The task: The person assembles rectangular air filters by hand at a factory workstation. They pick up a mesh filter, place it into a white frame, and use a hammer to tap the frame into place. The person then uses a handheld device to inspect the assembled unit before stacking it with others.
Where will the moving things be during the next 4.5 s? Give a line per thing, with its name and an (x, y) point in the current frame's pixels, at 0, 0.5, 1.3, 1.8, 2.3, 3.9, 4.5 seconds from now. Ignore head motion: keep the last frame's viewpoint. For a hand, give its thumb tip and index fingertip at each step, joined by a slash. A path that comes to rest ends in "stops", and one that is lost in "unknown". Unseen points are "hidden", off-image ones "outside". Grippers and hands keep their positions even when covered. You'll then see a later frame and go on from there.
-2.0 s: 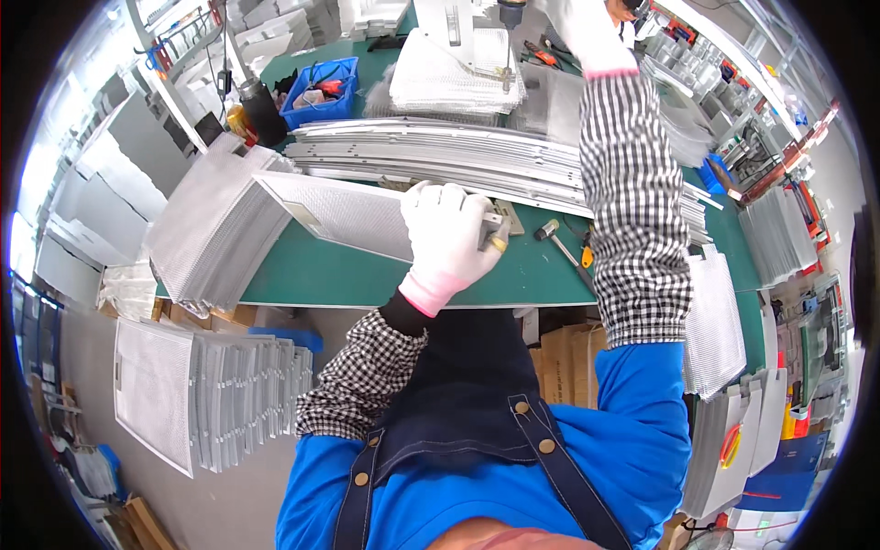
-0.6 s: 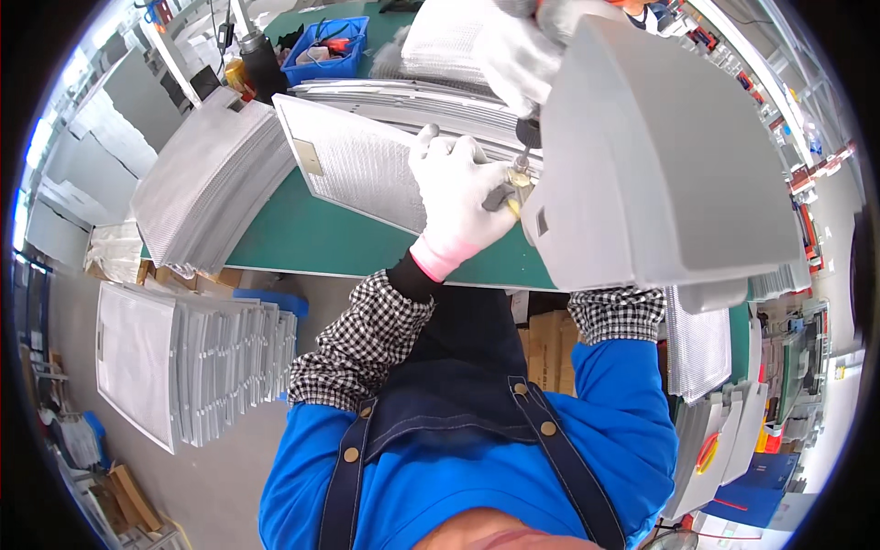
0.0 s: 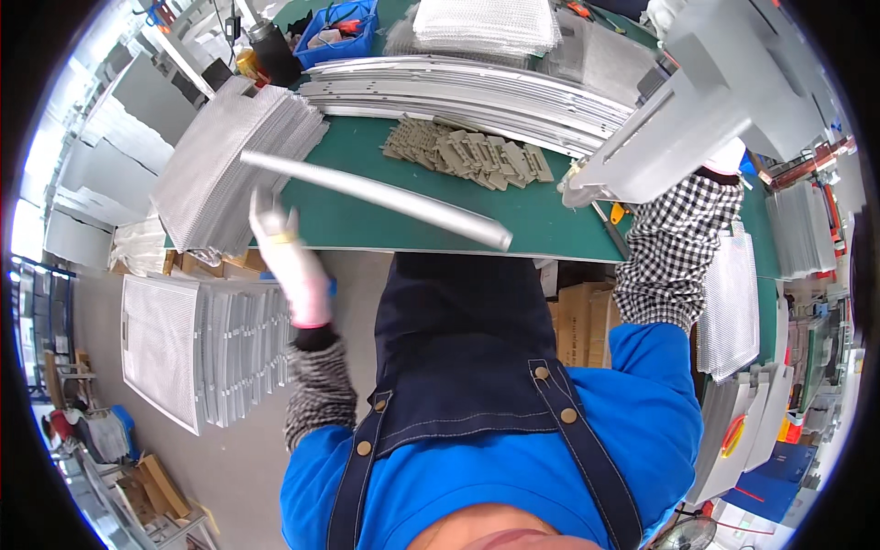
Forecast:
framed metal mesh filter: (378, 197) (460, 239) (494, 237) (497, 242) (502, 246) (135, 264) (161, 361)
power driver with gray screw feeder: (708, 96) (481, 72) (462, 58) (462, 60) (487, 68) hidden outside
left hand: (269, 214)/(273, 189) (361, 192)/(365, 187) (455, 199)/(451, 188) (482, 208)/(475, 176) (493, 211)/(484, 180) (90, 325)/(85, 319) (145, 412)/(146, 422)
right hand: outside outside outside outside outside (648, 104)/(667, 108) (639, 83)/(656, 84)

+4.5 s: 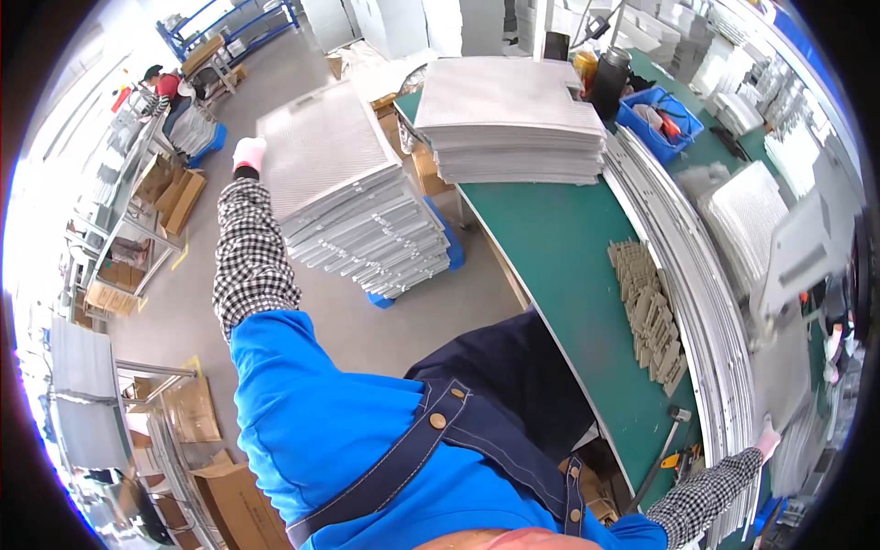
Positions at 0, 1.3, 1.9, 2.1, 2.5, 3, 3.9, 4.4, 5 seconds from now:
framed metal mesh filter: (323, 148) (373, 140) stops
notched silver mesh sheet: (502, 94) (585, 108) (599, 364) (596, 379) (591, 373) (593, 373) (590, 377) (584, 372) (584, 379)
thin translucent mesh sheet: (781, 371) (781, 371) (799, 395) (799, 439) (677, 426) (693, 414) (581, 397) hidden hidden
notched silver mesh sheet: (749, 220) (749, 220) (749, 220) (749, 220) (749, 220) (749, 220) (749, 220) (749, 220) (758, 236)
left hand: (269, 151)/(260, 156) outside (646, 247)/(668, 283) (645, 251)/(665, 286) (637, 249)/(658, 281) (638, 251)/(657, 284) (638, 251)/(658, 287) (631, 254)/(651, 284) (632, 256)/(651, 292)
right hand: (775, 410)/(782, 423) (764, 432)/(768, 443) (796, 463)/(801, 469) (778, 501)/(782, 499) (663, 451)/(671, 443) (657, 454)/(661, 442) (600, 451)/(600, 440) (793, 286)/(798, 291) (807, 266)/(815, 266)

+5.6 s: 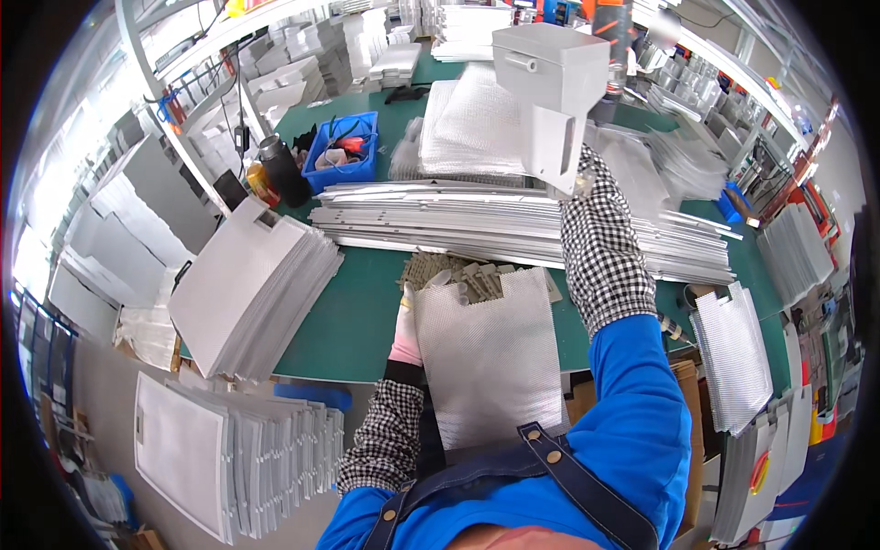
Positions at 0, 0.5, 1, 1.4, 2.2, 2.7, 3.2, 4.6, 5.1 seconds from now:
notched silver mesh sheet: (481, 121) (490, 139) (481, 346) (493, 374) hidden hidden hidden hidden hidden
thin translucent mesh sheet: (633, 165) (633, 165) (633, 165) (633, 165) (633, 165) (615, 170) (622, 275) hidden hidden
notched silver mesh sheet: (737, 357) (737, 357) (737, 357) (737, 357) (737, 357) (737, 357) (737, 357) (744, 350) (612, 364)
left hand: (405, 282)/(449, 274) (406, 283)/(449, 274) (404, 279)/(445, 277) (390, 279)/(449, 270) (395, 281)/(437, 274) (391, 281)/(434, 273) (395, 279)/(440, 271) (386, 274)/(419, 271) (385, 283)/(431, 274)
right hand: (540, 122)/(551, 118) (547, 93)/(553, 79) (544, 319)/(539, 300) (554, 360)/(547, 348) (659, 207)/(685, 205) (658, 177)/(665, 170) (668, 259)/(665, 251) (722, 352)/(727, 345) (682, 338)/(686, 319)

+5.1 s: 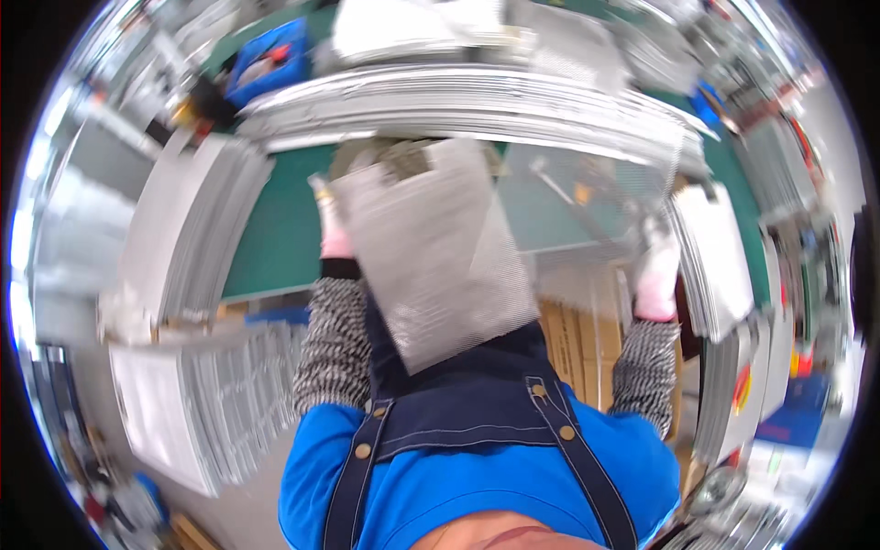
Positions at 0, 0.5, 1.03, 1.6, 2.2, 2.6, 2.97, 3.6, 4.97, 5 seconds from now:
notched silver mesh sheet: (433, 254) (435, 259) (384, 227) (455, 284) (456, 284) (455, 275) (454, 281) (458, 271) stops
notched silver mesh sheet: (571, 241) (434, 259) hidden hidden hidden hidden hidden hidden hidden hidden
beige plastic handle plate: hidden hidden hidden hidden hidden (458, 160) (444, 174) (447, 182) (453, 205) (453, 203)
left hand: (310, 182)/(361, 165) (307, 177)/(372, 156) (215, 175)/(262, 140) (354, 244)/(403, 205) (363, 258)/(414, 205) (360, 203)/(411, 181) (340, 219)/(411, 189) (424, 215)/(410, 193) (428, 222)/(434, 192) (422, 219)/(426, 188)
right hand: (650, 218)/(654, 200) (507, 226)/(496, 213) (469, 242)/(466, 203) (504, 313)/(500, 302) (500, 172)/(498, 158) (480, 160)/(469, 148) (470, 174)/(458, 159) (469, 178)/(454, 167) (484, 201)/(479, 188) (485, 199)/(479, 186)

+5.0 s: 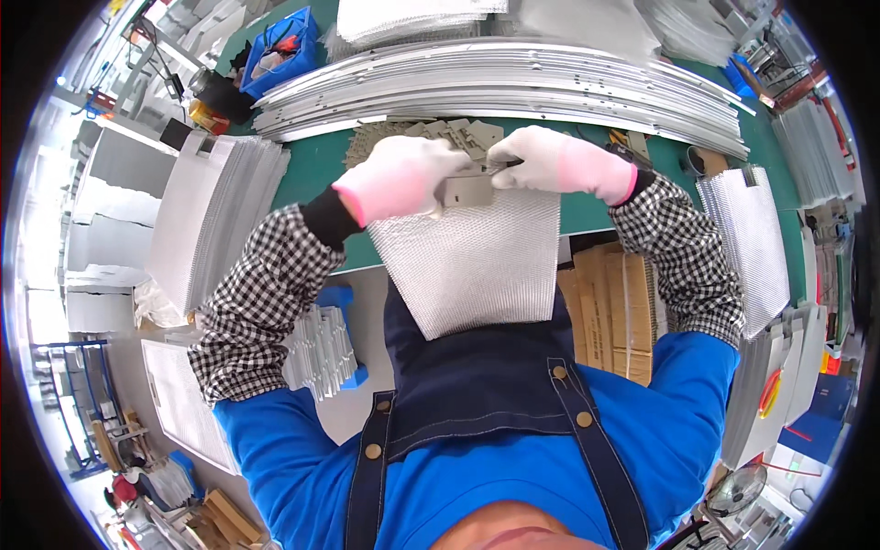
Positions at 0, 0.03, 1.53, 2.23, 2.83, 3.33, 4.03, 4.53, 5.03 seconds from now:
notched silver mesh sheet: (477, 258) (478, 257) (473, 241) (466, 246) (460, 244) (457, 249) (463, 254) (460, 250) (464, 262)
beige plastic handle plate: (467, 190) (469, 188) (457, 169) (479, 183) (476, 186) (476, 200) (476, 201) (458, 203) (442, 212)
long white metal frame strip: hidden hidden (521, 86) (375, 150) (407, 180) (413, 198) (425, 195) (416, 195) (415, 208)
left hand: (442, 209)/(448, 176) (436, 206)/(440, 172) (379, 175)/(386, 163) (397, 184)/(407, 175) (396, 193)/(397, 189) (409, 211)/(402, 200) (400, 217)/(392, 192) (371, 224)/(356, 208) (400, 225)/(384, 211)
right hand: (500, 185)/(496, 170) (501, 183)/(497, 168) (606, 87)/(602, 79) (543, 140)/(535, 120) (483, 174)/(478, 160) (493, 189)/(486, 173) (507, 191)/(502, 173) (543, 173)/(546, 164) (535, 190)/(538, 172)

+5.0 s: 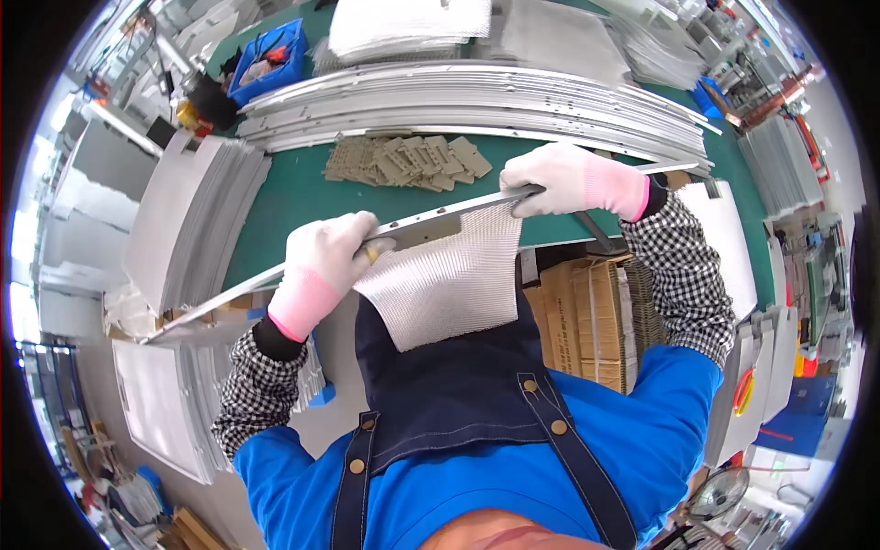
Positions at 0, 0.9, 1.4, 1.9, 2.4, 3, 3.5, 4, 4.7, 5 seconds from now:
notched silver mesh sheet: (447, 282) (437, 259) (474, 102) (500, 146) (469, 169) (501, 165) (455, 216) (501, 302) (490, 307) (484, 308)
beige plastic handle plate: (426, 231) (408, 213) outside (560, 41) (518, 56) (563, 60) (550, 154) (617, 299) (602, 301) (601, 298)
long white metal frame strip: (399, 225) (368, 199) outside outside (445, 13) (507, 11) (538, 100) (470, 215) (421, 226) (413, 230)
left hand: (383, 242)/(368, 227) (319, 230)/(321, 219) outside (396, 77)/(394, 77) (381, 144)/(383, 132) (395, 233)/(398, 225) (349, 199)/(350, 180) (429, 228)/(431, 218) (395, 243)/(404, 224) (389, 249)/(400, 234)
right hand: (519, 212)/(522, 194) (516, 272)/(511, 261) (594, 169)/(583, 142) (602, 207)/(587, 179) (585, 215)/(569, 189) (595, 213)/(585, 196) (516, 281)/(500, 278) (505, 227)/(490, 197) (444, 235)/(441, 223) (440, 245)/(439, 229)

